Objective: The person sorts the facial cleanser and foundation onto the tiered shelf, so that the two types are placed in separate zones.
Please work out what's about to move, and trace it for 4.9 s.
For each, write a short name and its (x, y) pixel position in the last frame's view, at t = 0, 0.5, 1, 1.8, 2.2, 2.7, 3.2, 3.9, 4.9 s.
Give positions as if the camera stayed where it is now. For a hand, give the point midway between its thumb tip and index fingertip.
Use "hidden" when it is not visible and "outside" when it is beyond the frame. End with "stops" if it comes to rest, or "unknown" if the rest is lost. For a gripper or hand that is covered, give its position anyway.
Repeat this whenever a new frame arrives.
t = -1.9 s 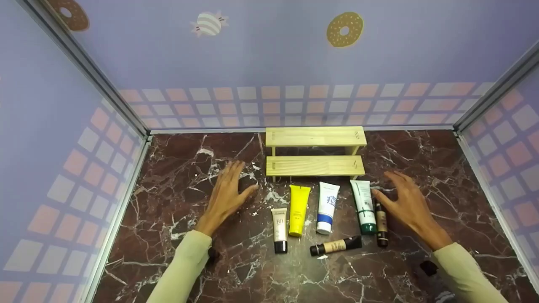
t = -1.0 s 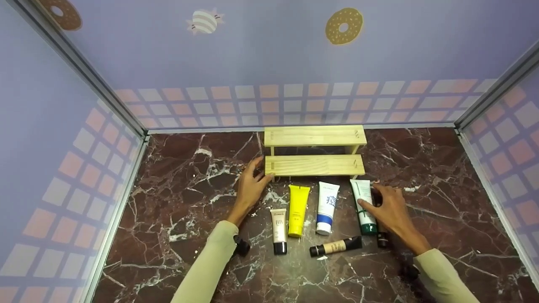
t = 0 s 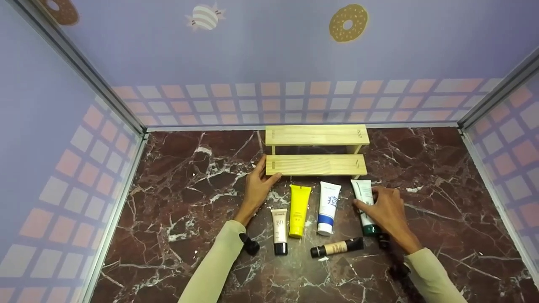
white tube with green cap: (365, 206) (366, 205) (368, 200) (367, 184) (366, 175) (357, 163) (345, 154) (325, 134) (300, 113)
right hand: (358, 191) (362, 190) (365, 186) (367, 172) (365, 164) (357, 153) (343, 143) (323, 126) (297, 106)

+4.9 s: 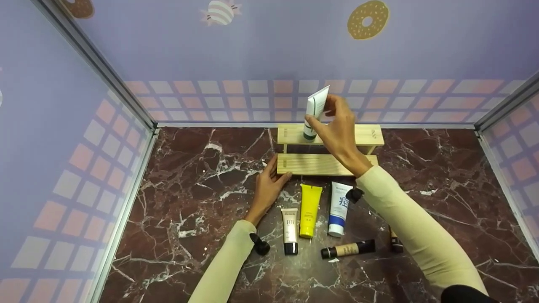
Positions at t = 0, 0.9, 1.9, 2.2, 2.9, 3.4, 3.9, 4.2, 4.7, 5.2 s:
right hand: (311, 105) (321, 120) (357, 166) (355, 177) (348, 196) (343, 200) (335, 200) stops

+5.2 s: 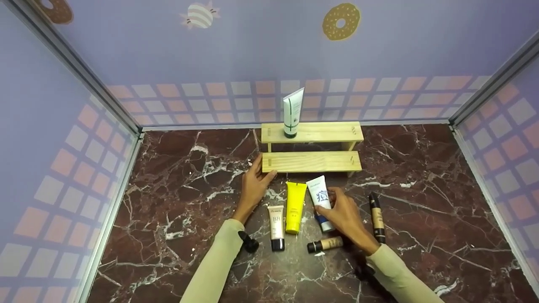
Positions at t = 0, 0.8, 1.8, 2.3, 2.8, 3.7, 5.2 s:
white and blue tube: (322, 203) (328, 192) (330, 162) (330, 149) (332, 135) (325, 118) (322, 113)
right hand: (320, 194) (327, 186) (326, 158) (327, 144) (329, 133) (320, 116) (324, 118)

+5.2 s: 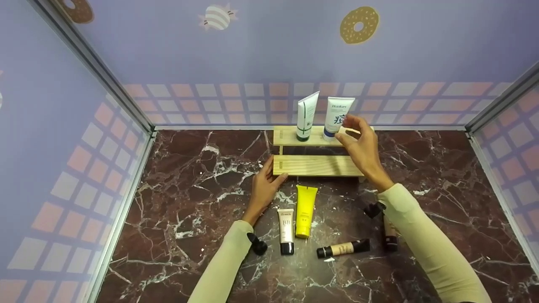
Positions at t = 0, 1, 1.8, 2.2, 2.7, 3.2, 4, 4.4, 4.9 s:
yellow tube: (305, 212) (305, 212) (305, 212) (305, 212) (305, 212) (304, 210) (306, 209) (316, 203) (333, 193)
right hand: (337, 122) (338, 164) (322, 197) (315, 202) (305, 203) (304, 199) (303, 207) (314, 198) (331, 189)

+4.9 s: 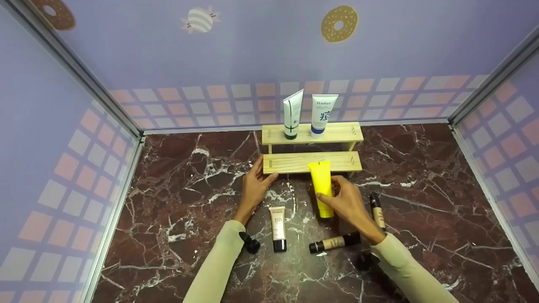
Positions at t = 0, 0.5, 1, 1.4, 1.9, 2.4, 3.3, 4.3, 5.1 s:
yellow tube: (323, 189) (333, 178) (342, 166) (347, 154) (354, 135) (356, 125) (353, 113) stops
right hand: (320, 185) (330, 175) (339, 163) (344, 152) (352, 134) (352, 123) (349, 111) (346, 122) (352, 154)

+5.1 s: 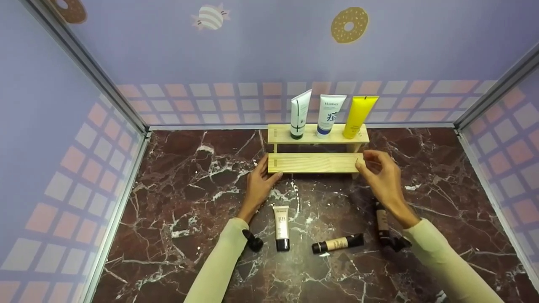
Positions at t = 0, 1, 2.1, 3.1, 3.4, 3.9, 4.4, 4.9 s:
black and beige foundation tube: (338, 244) (338, 244) (338, 244) (338, 243) (338, 244) (337, 245) (335, 233) (335, 214)
right hand: (357, 156) (361, 194) (344, 223) (340, 238) (341, 241) (342, 243) (341, 231) (334, 209)

